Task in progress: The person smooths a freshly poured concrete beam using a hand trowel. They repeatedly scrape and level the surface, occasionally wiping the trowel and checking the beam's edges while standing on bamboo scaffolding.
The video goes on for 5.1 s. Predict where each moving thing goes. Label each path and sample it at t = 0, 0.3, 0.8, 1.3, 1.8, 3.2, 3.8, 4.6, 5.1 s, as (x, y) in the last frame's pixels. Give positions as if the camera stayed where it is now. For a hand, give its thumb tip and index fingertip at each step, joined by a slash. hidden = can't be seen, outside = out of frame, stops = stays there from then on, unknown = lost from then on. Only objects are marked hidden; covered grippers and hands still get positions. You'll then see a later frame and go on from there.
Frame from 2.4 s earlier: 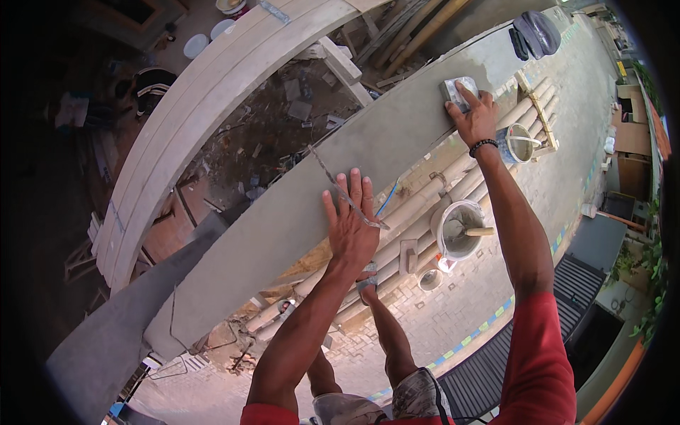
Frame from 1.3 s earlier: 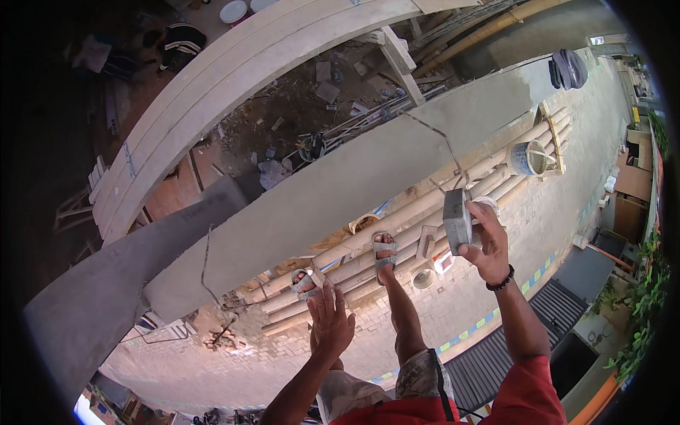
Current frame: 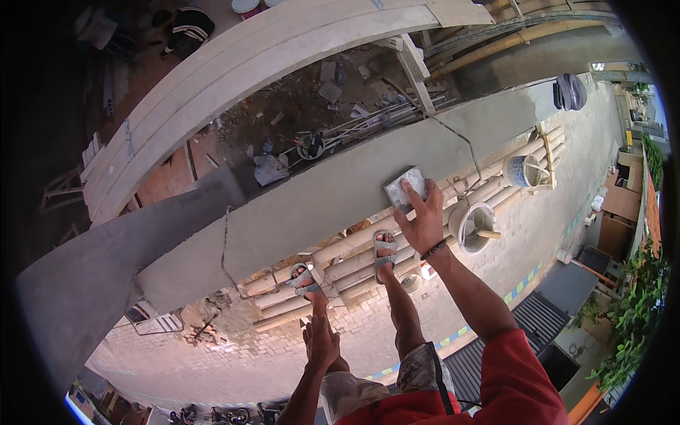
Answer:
small grey-white block float (hand trowel): (406, 189) (437, 179) (408, 199) (378, 212) (335, 232) (491, 184) (475, 146) (441, 117) (441, 149)
left hand: (337, 334)/(321, 315) (333, 336)/(317, 318) (328, 342)/(315, 327) (324, 345)/(312, 333) (326, 346)/(314, 334) (372, 286)/(362, 261) (462, 197)/(475, 164) (447, 195)/(441, 164) (421, 209)/(405, 174)
right hand: (402, 203)/(413, 175) (416, 193)/(433, 169) (393, 218)/(405, 189) (379, 225)/(385, 197) (329, 255)/(322, 229) (485, 196)/(497, 177) (469, 165)/(471, 139) (442, 141)/(443, 117) (449, 166)/(444, 142)

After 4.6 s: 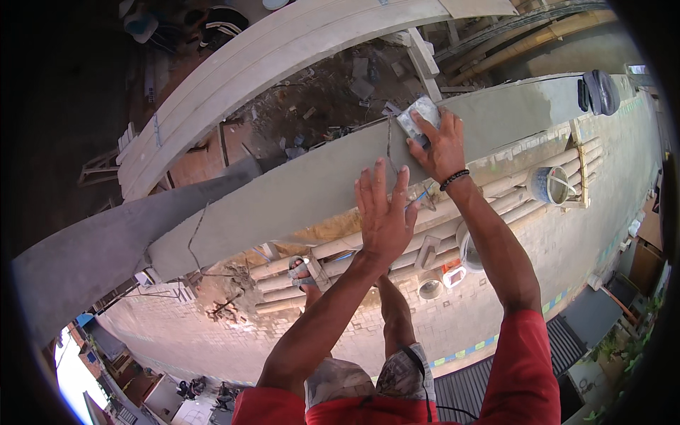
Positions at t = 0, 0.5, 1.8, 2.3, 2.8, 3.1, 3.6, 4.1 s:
small grey-white block float (hand trowel): (420, 119) (418, 155) (444, 163) (450, 140) (463, 154) (463, 153) (442, 155) (440, 149)
left hand: (414, 207)/(401, 172) (393, 218)/(372, 180) (403, 219)/(398, 180) (399, 216)/(400, 179) (393, 216)/(395, 178) (398, 212)/(400, 173) (396, 213)/(401, 173) (402, 207)/(408, 169)
right hand: (422, 146)/(422, 118) (428, 174)/(419, 147) (448, 183)/(440, 156) (449, 168)/(447, 140) (450, 177)/(449, 150) (447, 178)/(448, 151) (440, 173)/(440, 147) (443, 176)/(438, 149)

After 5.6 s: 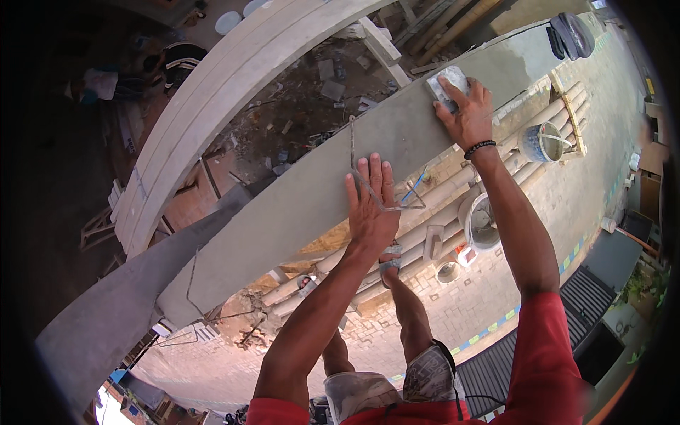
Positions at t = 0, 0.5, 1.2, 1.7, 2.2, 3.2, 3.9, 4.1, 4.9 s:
small grey-white block float (hand trowel): (448, 88) (445, 127) (426, 139) (435, 144) (429, 163) (417, 128) (450, 100) (395, 159) (388, 135)
right hand: (434, 109)/(433, 82) (443, 156)/(431, 130) (426, 166)/(420, 137) (429, 173)/(424, 144) (426, 187)/(420, 158) (416, 153)/(408, 126) (442, 119)/(443, 92) (403, 183)/(386, 157) (403, 161)/(386, 133)

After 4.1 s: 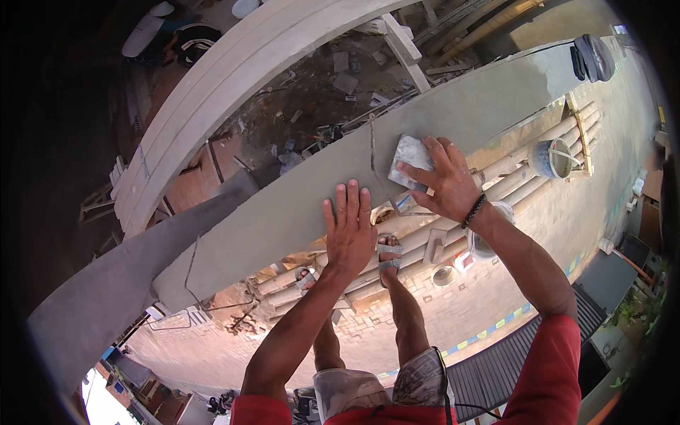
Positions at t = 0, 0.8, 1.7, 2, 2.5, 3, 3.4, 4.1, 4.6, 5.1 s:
small grey-white block float (hand trowel): (411, 161) (406, 136) (480, 202) (385, 218) (401, 185) (349, 221) (316, 222) (305, 247) (263, 262) (266, 251)
right hand: (416, 187)/(403, 158) (418, 164)/(405, 135) (476, 223)/(488, 185) (383, 243)/(397, 189) (389, 198)/(420, 166) (350, 235)/(351, 207) (314, 242)/(315, 215) (309, 267)/(297, 241) (269, 281)/(255, 258) (271, 268)/(262, 244)

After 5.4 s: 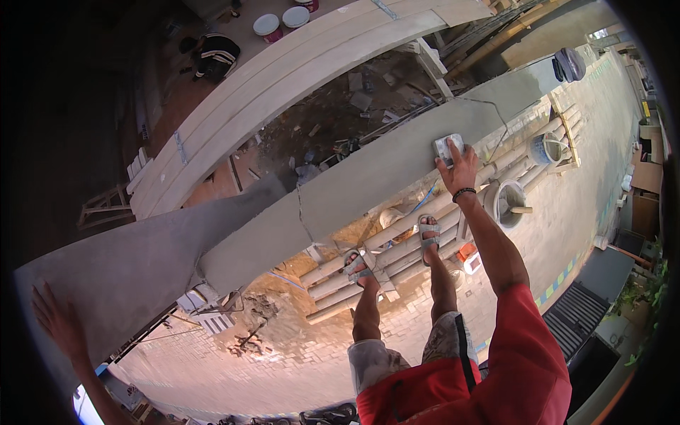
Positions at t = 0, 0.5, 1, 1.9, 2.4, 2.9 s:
small grey-white block float (hand trowel): (449, 149) (456, 145) (461, 148) (419, 137) (400, 155) (390, 171)
left hand: (57, 296)/(41, 281) (58, 315)/(42, 304) (57, 303)/(39, 284) unknown
right hand: (439, 160)/(449, 138) (446, 158)/(456, 136) (451, 161)/(457, 139) (418, 154)/(417, 130) (400, 171)/(401, 147) (390, 188)/(392, 163)

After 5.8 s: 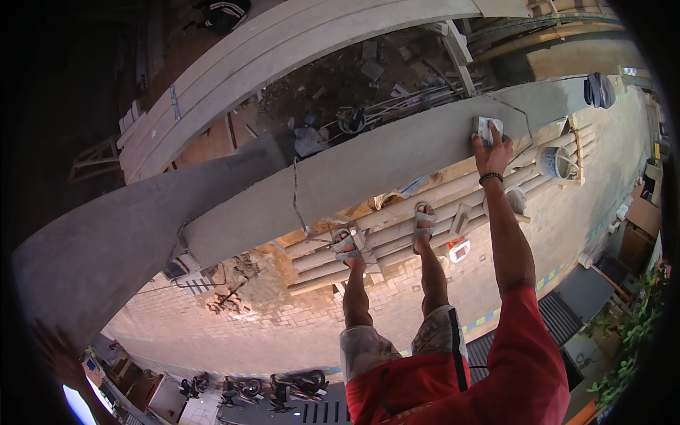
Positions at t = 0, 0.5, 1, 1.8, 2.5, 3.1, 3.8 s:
small grey-white block float (hand trowel): (488, 131) (487, 143) (425, 246) (483, 274) (513, 285) (508, 277) (507, 278)
right hand: (470, 138)/(485, 122) (467, 150)/(484, 135) (418, 257)/(429, 234) (483, 272)/(489, 254) (516, 282)/(517, 272) (514, 276)/(513, 266) (512, 279)/(511, 268)

